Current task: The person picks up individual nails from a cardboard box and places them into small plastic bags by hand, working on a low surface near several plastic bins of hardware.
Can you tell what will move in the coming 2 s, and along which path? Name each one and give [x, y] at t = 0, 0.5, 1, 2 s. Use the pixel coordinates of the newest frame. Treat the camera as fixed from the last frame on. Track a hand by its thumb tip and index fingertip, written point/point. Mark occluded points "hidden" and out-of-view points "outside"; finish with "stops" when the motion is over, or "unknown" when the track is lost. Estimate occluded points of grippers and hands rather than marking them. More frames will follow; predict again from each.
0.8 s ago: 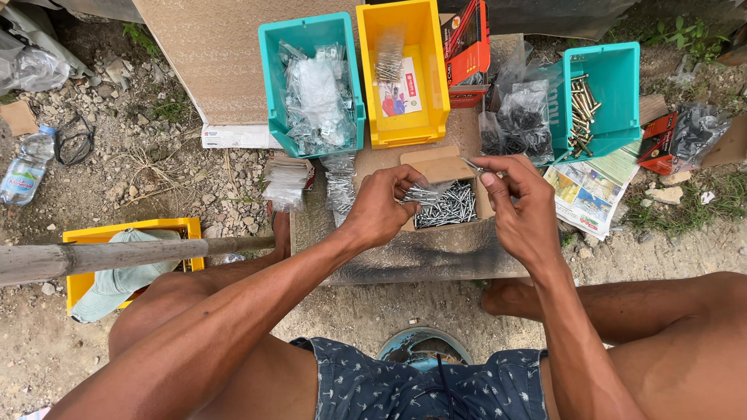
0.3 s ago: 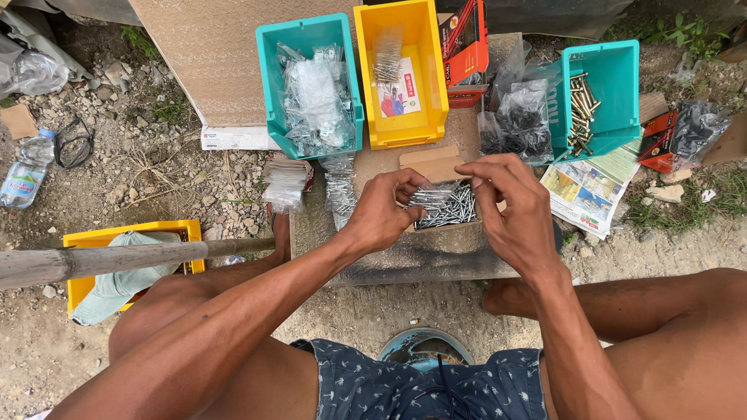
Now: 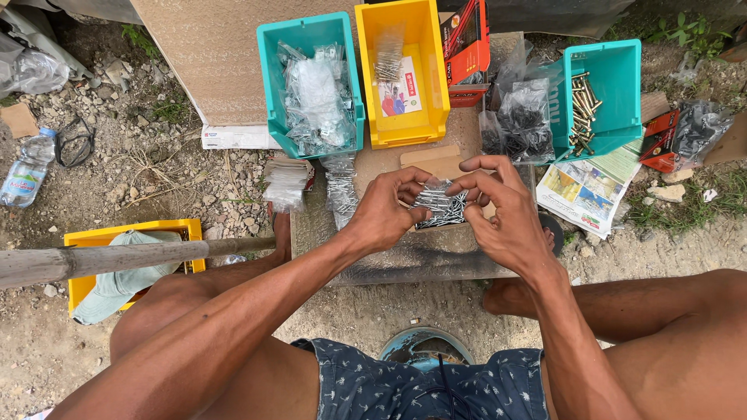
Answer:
right hand: [476, 206]/[451, 194] [456, 198]/[451, 200] [467, 209]/[465, 205] [462, 188]/[458, 184]

